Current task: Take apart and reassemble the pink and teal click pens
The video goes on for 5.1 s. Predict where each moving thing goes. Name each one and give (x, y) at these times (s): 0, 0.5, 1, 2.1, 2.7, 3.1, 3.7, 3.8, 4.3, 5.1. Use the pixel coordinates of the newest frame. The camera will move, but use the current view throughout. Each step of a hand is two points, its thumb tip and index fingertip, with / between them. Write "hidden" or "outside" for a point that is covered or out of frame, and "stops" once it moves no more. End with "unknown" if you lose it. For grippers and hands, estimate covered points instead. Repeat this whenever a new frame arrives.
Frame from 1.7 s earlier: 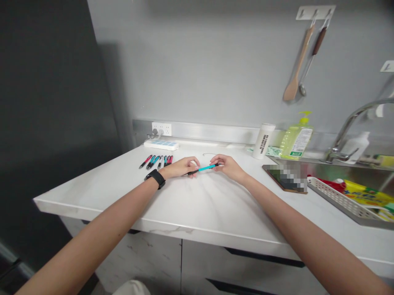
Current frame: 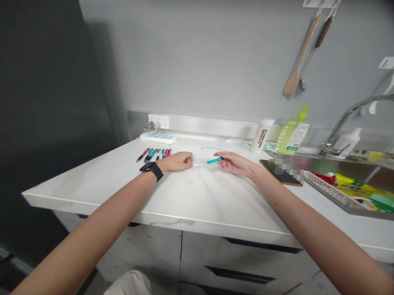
teal pen barrel: (214, 161) (228, 157) (212, 163) (222, 166) (209, 156) (209, 154) (206, 164) (209, 165) (205, 167) (203, 164)
black pen grip with tip: (190, 164) (188, 165) (188, 165) (188, 165) (188, 163) (188, 162) (188, 163) (188, 163) (188, 163) (202, 158)
white ink refill: (198, 166) (197, 166) (197, 165) (197, 165) (197, 163) (197, 162) (197, 162) (197, 162) (197, 163) (212, 152)
left hand: (191, 165)/(192, 164) (191, 164)/(189, 164) (191, 164)/(189, 164) (191, 164)/(188, 164) (190, 163)/(188, 163) (189, 162)/(185, 164) (187, 163)/(183, 164) (186, 163)/(183, 164) (186, 164)/(183, 166) (203, 159)/(199, 163)
right hand: (217, 159)/(216, 155) (217, 158)/(215, 155) (216, 159)/(215, 155) (217, 157)/(216, 155) (215, 157)/(215, 156) (215, 164)/(214, 157) (214, 162)/(214, 159) (214, 160)/(214, 158) (212, 164)/(211, 160) (205, 153)/(205, 157)

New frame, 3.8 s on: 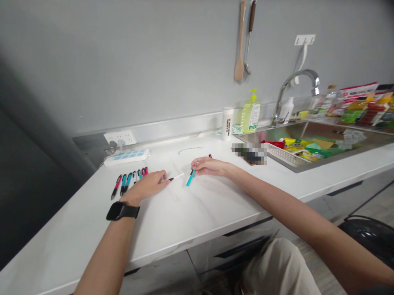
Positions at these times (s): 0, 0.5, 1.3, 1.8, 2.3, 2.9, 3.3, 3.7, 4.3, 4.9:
black pen grip with tip: (170, 179) (170, 180) (182, 172) (178, 170) (168, 176) hidden hidden hidden (168, 179) (170, 180)
white ink refill: (179, 175) (179, 176) (189, 163) (195, 156) (192, 161) (195, 158) (201, 176) (200, 177) hidden hidden
left hand: (168, 181)/(165, 183) (168, 182)/(166, 184) (183, 175)/(180, 178) (178, 175)/(177, 176) (176, 177)/(174, 175) (173, 176)/(175, 179) (176, 178)/(177, 181) (176, 179)/(177, 183) (164, 181)/(165, 183) (168, 183)/(164, 188)
right hand: (193, 170)/(193, 166) (193, 172)/(191, 169) (183, 166)/(185, 168) (195, 155)/(194, 156) (192, 157)/(193, 159) (192, 156)/(191, 157) (195, 170)/(191, 164) (195, 169)/(192, 169) (193, 176)/(185, 177) (194, 174)/(189, 173)

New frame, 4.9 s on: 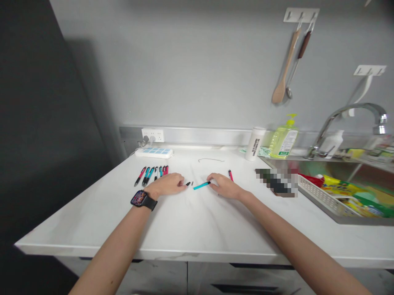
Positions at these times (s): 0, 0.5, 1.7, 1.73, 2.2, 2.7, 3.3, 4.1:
black pen grip with tip: (188, 184) (187, 184) (187, 184) (187, 184) (185, 183) (186, 173) (188, 172) (192, 176)
left hand: (185, 187)/(180, 189) (185, 186)/(180, 189) (185, 188)/(179, 189) (185, 188)/(179, 189) (183, 185)/(182, 186) (185, 177)/(184, 178) (187, 177)/(187, 173) (188, 178)/(188, 176)
right hand: (211, 184)/(207, 183) (212, 184)/(207, 182) (214, 184)/(206, 180) (213, 184)/(206, 180) (211, 184)/(204, 182) (197, 181)/(192, 181) (200, 176)/(199, 176) (202, 177)/(199, 175)

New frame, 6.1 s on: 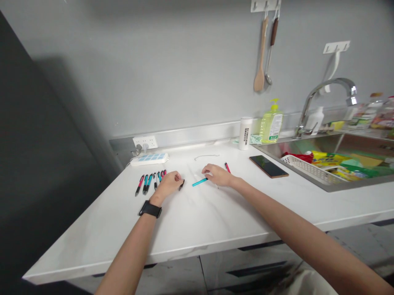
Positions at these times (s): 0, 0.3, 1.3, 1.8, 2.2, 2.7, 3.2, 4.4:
teal pen barrel: (199, 182) (199, 182) (199, 182) (195, 174) (194, 176) (194, 175) (198, 178) (200, 183)
black pen grip with tip: (182, 184) (181, 185) (181, 185) (181, 185) (181, 185) (181, 185) (184, 180) (192, 177)
left hand: (181, 182)/(181, 183) (177, 178)/(178, 179) (188, 174)/(187, 173) (185, 171)/(185, 170) (187, 171)/(185, 169) (187, 170)/(188, 170) (183, 185)/(183, 180) (194, 183)/(192, 180)
right hand: (206, 176)/(202, 176) (197, 174)/(195, 176) (200, 181)/(197, 181) (200, 175)/(195, 176) (198, 176)/(194, 177) (195, 176)/(194, 176) (202, 180)/(198, 180) (202, 161)/(200, 160)

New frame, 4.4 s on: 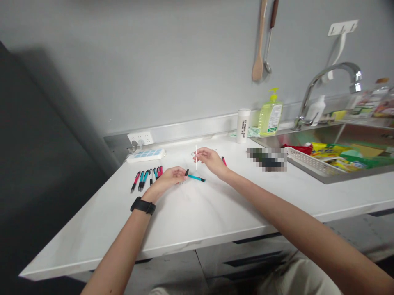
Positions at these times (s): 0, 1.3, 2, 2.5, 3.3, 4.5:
teal pen barrel: (196, 178) (196, 178) (197, 161) (196, 165) (198, 159) (198, 158)
black pen grip with tip: (186, 173) (184, 171) (178, 173) (186, 171) (190, 170) (194, 171)
white ink refill: (196, 157) (189, 161) (184, 167) (189, 169) hidden hidden
left hand: (189, 179)/(187, 175) (186, 176)/(185, 172) (175, 176)/(178, 175) (184, 175)/(184, 172) (191, 176)/(190, 173) (195, 177)/(195, 178)
right hand: (196, 156)/(195, 155) (195, 175)/(193, 169) (203, 160)/(197, 160) (201, 161)/(197, 160) (199, 156)/(202, 147) (199, 153)/(199, 148)

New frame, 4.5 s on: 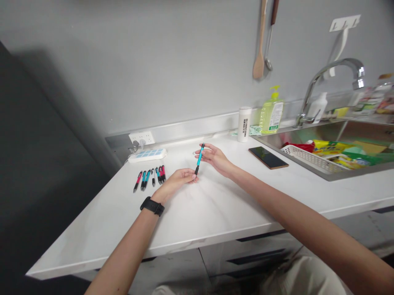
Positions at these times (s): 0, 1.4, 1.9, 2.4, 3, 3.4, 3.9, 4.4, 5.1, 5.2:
black pen grip with tip: (197, 170) (196, 170) (196, 170) (195, 170) (196, 170) (196, 171) (196, 170) (194, 170) (208, 174) (206, 176)
left hand: (198, 176)/(197, 176) (197, 176)/(196, 175) (196, 176)/(196, 175) (196, 177)/(196, 175) (197, 177)/(196, 176) (197, 176)/(197, 175) (197, 177)/(197, 176) (195, 175)/(194, 175) (182, 181)/(176, 186) (182, 181)/(176, 186)
right hand: (201, 152)/(201, 147) (200, 153)/(202, 150) (198, 156)/(198, 155) (199, 155)/(198, 155) (197, 160)/(198, 161) (199, 158)/(195, 157) (200, 156)/(197, 155) (197, 156)/(201, 157) (201, 157)/(202, 151) (201, 157)/(202, 151)

